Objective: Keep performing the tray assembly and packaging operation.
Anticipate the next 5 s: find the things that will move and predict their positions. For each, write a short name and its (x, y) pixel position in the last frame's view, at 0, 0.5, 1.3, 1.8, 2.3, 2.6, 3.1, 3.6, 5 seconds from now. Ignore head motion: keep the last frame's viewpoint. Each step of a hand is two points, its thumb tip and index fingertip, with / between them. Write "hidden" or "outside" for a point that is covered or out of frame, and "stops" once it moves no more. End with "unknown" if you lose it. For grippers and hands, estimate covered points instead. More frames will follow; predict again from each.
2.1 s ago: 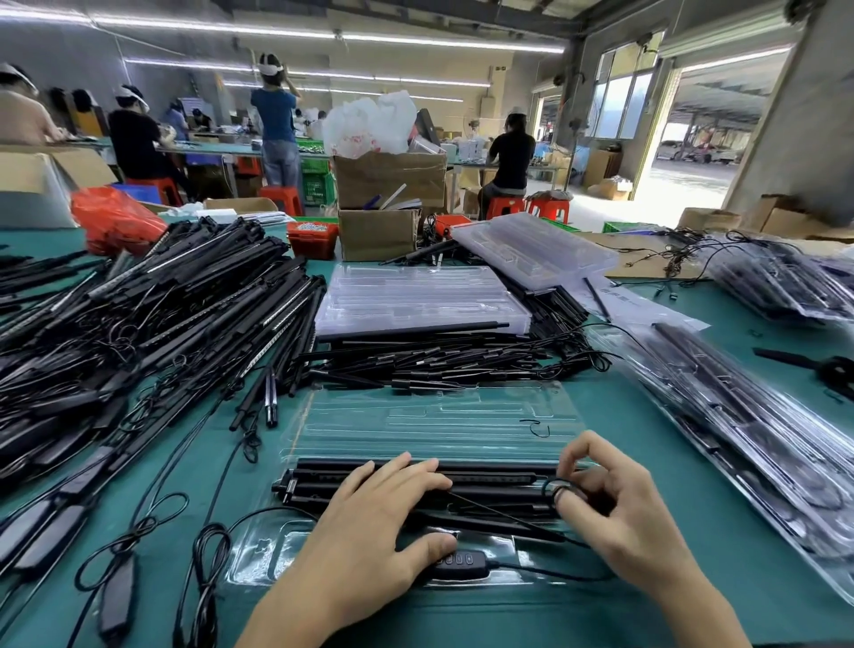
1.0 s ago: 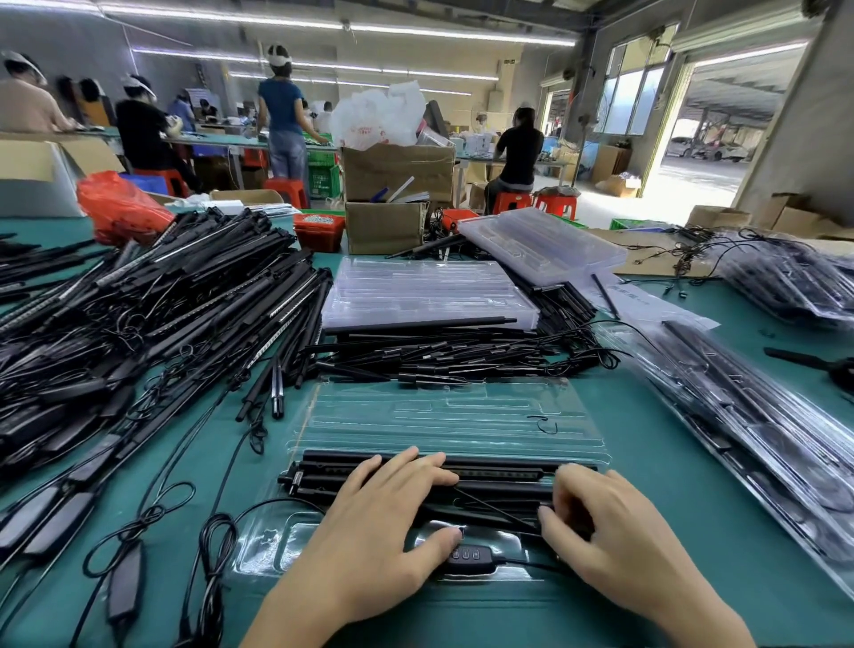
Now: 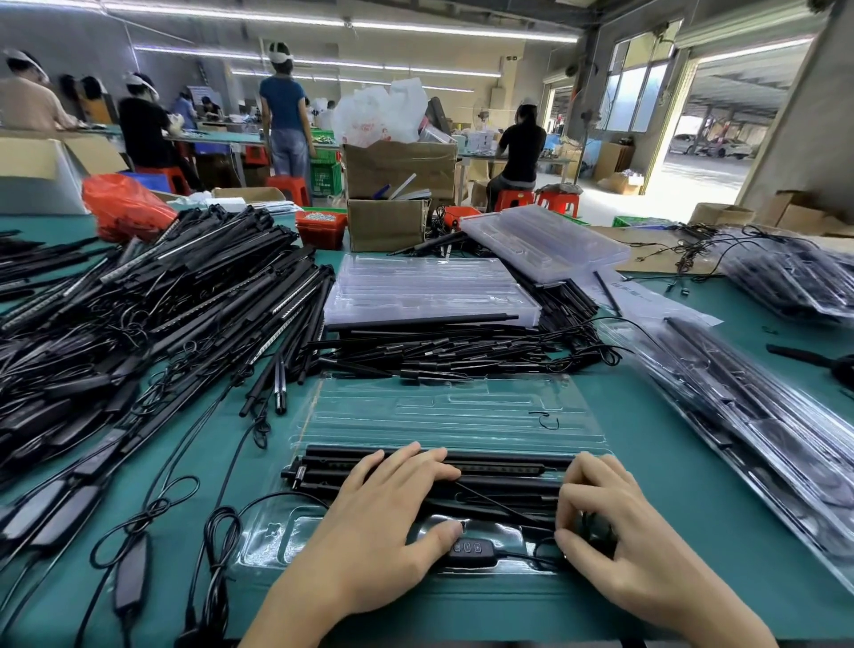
right hand: (557, 534)/(571, 542) (541, 559)/(594, 500) (551, 504)/(598, 534) (542, 538)/(589, 528) (538, 544)/(605, 543) (543, 547)/(602, 547) (566, 475)/(574, 467) (569, 385)/(593, 400) (463, 347)/(479, 336)

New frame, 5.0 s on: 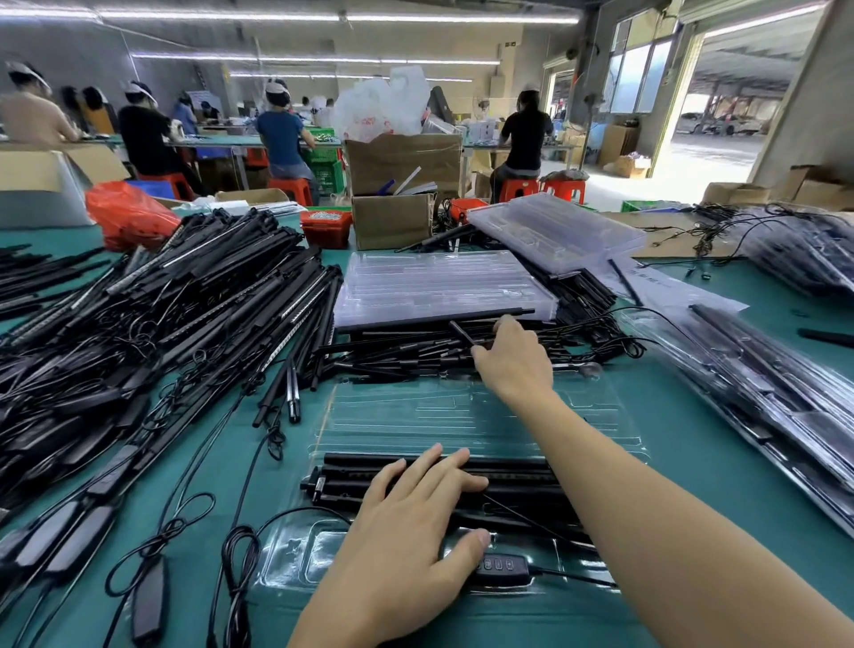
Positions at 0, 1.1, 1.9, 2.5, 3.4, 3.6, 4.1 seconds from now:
clear plastic clamshell tray: (474, 481) (477, 474) (480, 480) (475, 476) (482, 455) (482, 459) (480, 492)
left hand: (489, 527)/(495, 474) (492, 529)/(499, 478) (489, 531)/(487, 459) (490, 529)/(495, 477) (478, 489)/(477, 451) (478, 487)/(472, 447) (482, 498)/(466, 486)
right hand: (479, 346)/(495, 334) (462, 356)/(509, 342) (377, 392)/(389, 372) (477, 363)/(480, 357) (472, 290)/(491, 318) (479, 302)/(508, 325) (493, 393)/(494, 417)

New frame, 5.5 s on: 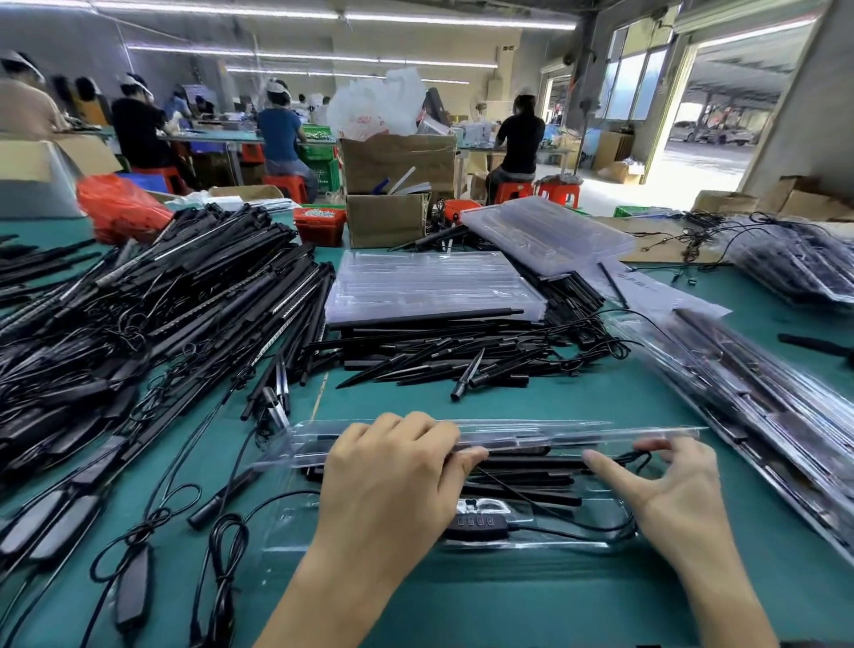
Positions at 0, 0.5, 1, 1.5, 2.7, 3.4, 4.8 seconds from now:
left hand: (476, 445)/(446, 459) (479, 437)/(446, 453) (479, 442)/(447, 455) (477, 441)/(444, 455) (475, 450)/(443, 462) (476, 451)/(444, 461) (492, 492)/(458, 483)
right hand: (581, 455)/(628, 446) (575, 497)/(594, 480) (583, 502)/(613, 507) (556, 525)/(559, 479) (556, 540)/(587, 488) (605, 486)/(584, 492) (551, 531)/(578, 535)

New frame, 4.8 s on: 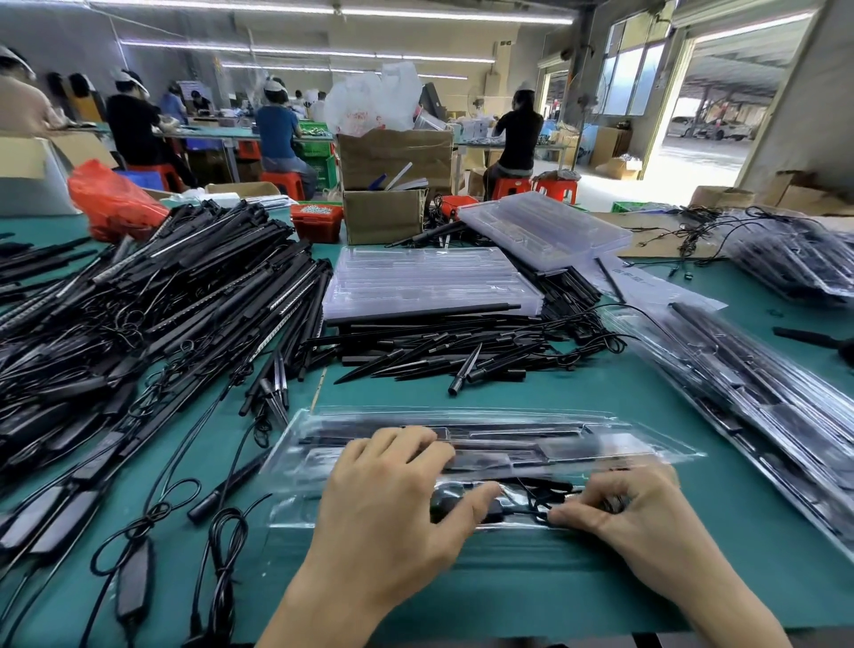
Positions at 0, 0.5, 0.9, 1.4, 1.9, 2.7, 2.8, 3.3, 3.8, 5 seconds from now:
clear plastic clamshell tray: (474, 470) (470, 467) (467, 468) (459, 470) (454, 470) (445, 469) stops
left hand: (489, 482)/(456, 475) (467, 482)/(442, 476) (463, 492)/(469, 430) (462, 501)/(471, 441) (492, 517)/(470, 439) (517, 525)/(511, 534) (532, 545)/(535, 534) (589, 568)/(527, 508) (599, 572)/(524, 529) (621, 566)/(543, 472)
right hand: (548, 521)/(574, 525) (557, 515)/(577, 512) (596, 494)/(599, 520) (624, 476)/(644, 491) (624, 471)/(652, 521) (620, 475)/(638, 510) (620, 474)/(637, 508) (618, 470)/(634, 504) (618, 469)/(632, 502) (621, 460)/(624, 493)

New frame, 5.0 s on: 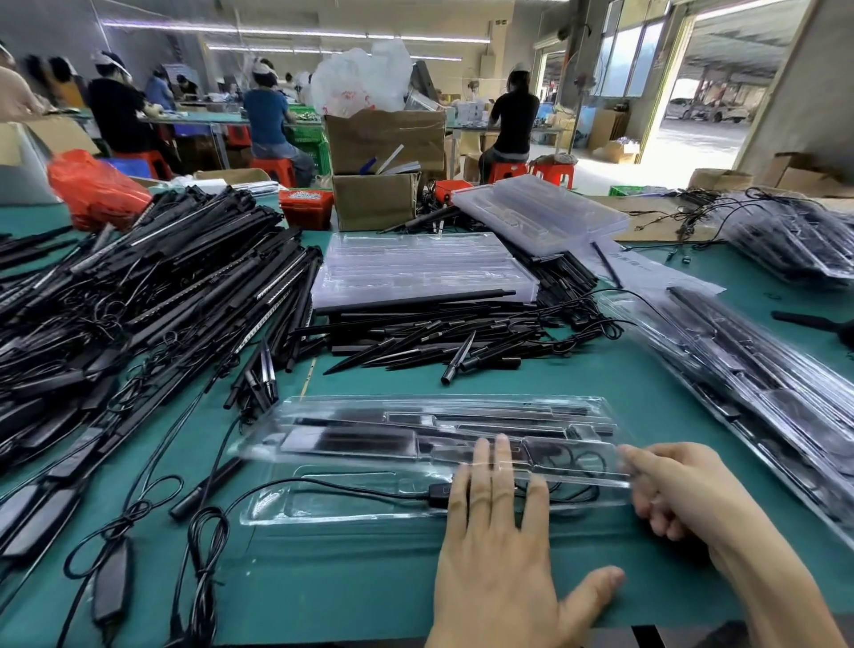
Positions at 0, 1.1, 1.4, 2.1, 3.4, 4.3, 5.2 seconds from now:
left hand: (620, 560)/(539, 464) (507, 473)/(486, 482) (444, 458)/(444, 391) (450, 462)/(442, 390) (433, 449)/(420, 395) (435, 423)/(431, 408) (475, 529)/(465, 507)
right hand: (619, 449)/(622, 483) (616, 461)/(639, 501) (617, 463)/(636, 499) (622, 464)/(633, 482) (621, 461)/(639, 479) (490, 441)/(509, 452) (505, 497)/(494, 451)

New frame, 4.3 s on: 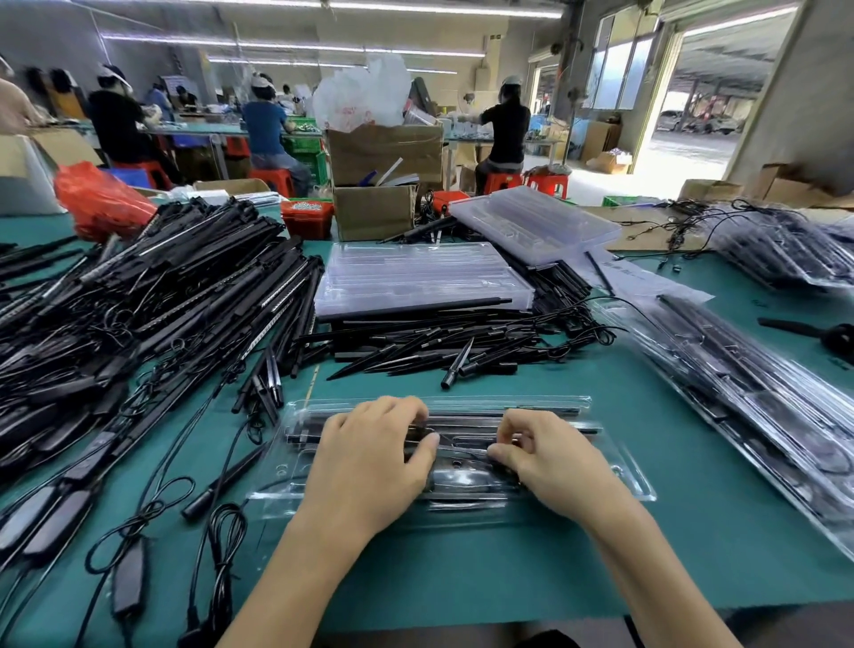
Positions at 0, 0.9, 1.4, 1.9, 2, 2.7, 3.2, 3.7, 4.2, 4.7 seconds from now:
left hand: (435, 424)/(432, 410) (474, 523)/(465, 503) (491, 551)/(437, 499) (524, 552)/(455, 451) (518, 557)/(445, 496) (508, 532)/(439, 495) (521, 561)/(450, 506) (520, 557)/(453, 495) (507, 542)/(453, 480) (429, 418)/(415, 401)
right hand: (488, 441)/(506, 451) (502, 493)/(491, 450) (486, 466)/(488, 445) (505, 472)/(490, 446) (505, 474)/(491, 446) (528, 476)/(508, 449) (543, 475)/(529, 465) (556, 472)/(535, 456) (554, 470)/(532, 453) (548, 471)/(533, 459)

